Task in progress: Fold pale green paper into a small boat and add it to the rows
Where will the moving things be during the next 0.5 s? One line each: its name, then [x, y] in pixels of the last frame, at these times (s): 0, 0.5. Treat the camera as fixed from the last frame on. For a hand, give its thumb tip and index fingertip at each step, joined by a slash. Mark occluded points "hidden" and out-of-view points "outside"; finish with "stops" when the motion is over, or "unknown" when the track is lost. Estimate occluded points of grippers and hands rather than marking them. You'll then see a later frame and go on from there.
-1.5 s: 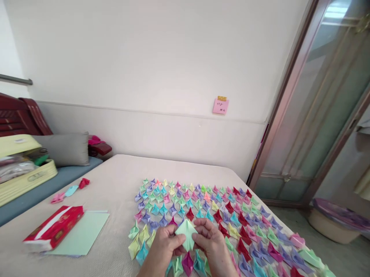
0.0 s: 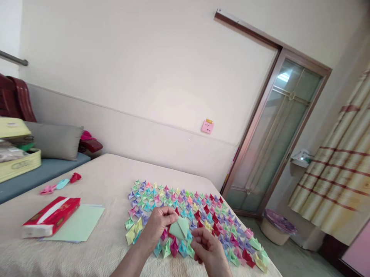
pale green folded paper: [180, 228] [171, 215]
left hand: [180, 209]/[178, 220] [170, 203]/[169, 210]
right hand: [190, 240]/[192, 236] [181, 202]/[176, 208]

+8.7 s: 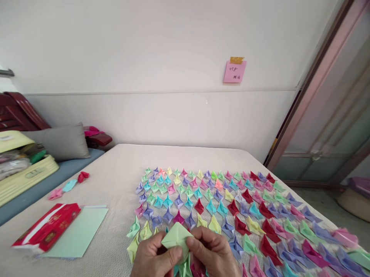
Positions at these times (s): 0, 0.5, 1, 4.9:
pale green folded paper: [178, 238] [185, 241] [183, 239] [183, 253]
right hand: [187, 235]/[189, 251] [194, 244]/[195, 236] [190, 234]/[194, 247] [188, 237]/[196, 252]

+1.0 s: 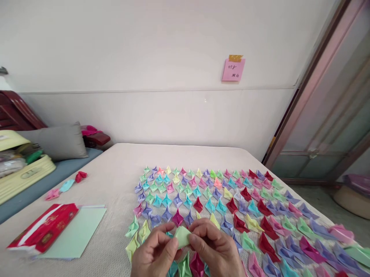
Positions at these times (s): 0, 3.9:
pale green folded paper: [182, 237] [182, 251]

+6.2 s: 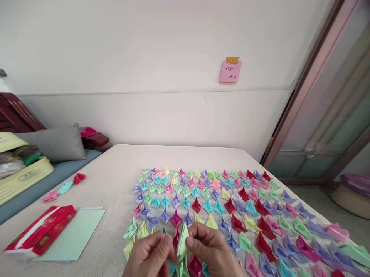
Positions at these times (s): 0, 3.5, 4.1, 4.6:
pale green folded paper: [183, 242] [181, 253] [178, 246] [180, 250]
left hand: [174, 231]/[173, 261] [183, 243]/[181, 240] [173, 231]/[175, 237] [182, 242]/[171, 264]
right hand: [185, 238]/[188, 246] [184, 240]/[191, 263] [186, 246]/[181, 251] [184, 248]/[186, 254]

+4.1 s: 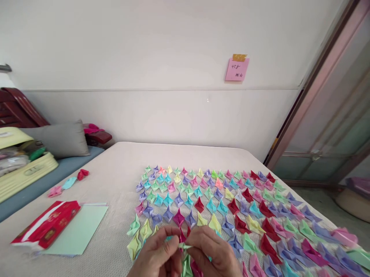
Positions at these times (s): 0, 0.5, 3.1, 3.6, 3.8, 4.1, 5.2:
pale green folded paper: [184, 246] [186, 250] [190, 245] [187, 244] [186, 245] [183, 246] [174, 248]
left hand: [179, 231]/[180, 237] [188, 242]/[176, 263] unknown
right hand: [191, 246]/[186, 251] [190, 249]/[192, 254] [190, 245]/[191, 247] [191, 240]/[187, 236] [191, 241]/[185, 237] [184, 240]/[182, 252] [184, 252]/[179, 236]

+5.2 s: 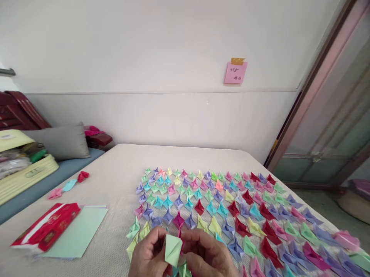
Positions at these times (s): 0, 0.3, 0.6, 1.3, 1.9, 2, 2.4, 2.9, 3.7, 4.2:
pale green folded paper: [173, 250] [173, 249] [180, 259] [186, 249] [185, 257] [185, 257] [185, 253] stops
left hand: [179, 237]/[174, 251] [179, 240]/[169, 251] [182, 251]/[174, 256] [184, 251]/[181, 246] [188, 249]/[184, 256] [188, 250]/[183, 259] [192, 253]/[183, 258] [185, 250]/[183, 255] [182, 249]/[180, 251] unknown
right hand: [184, 255]/[178, 238] [182, 258]/[178, 241] [186, 274]/[171, 246] [185, 249]/[189, 254] [184, 247]/[186, 255] [184, 247]/[186, 256] [185, 253]/[188, 256] [181, 253]/[187, 246] [186, 251]/[188, 248] [188, 246]/[187, 246]

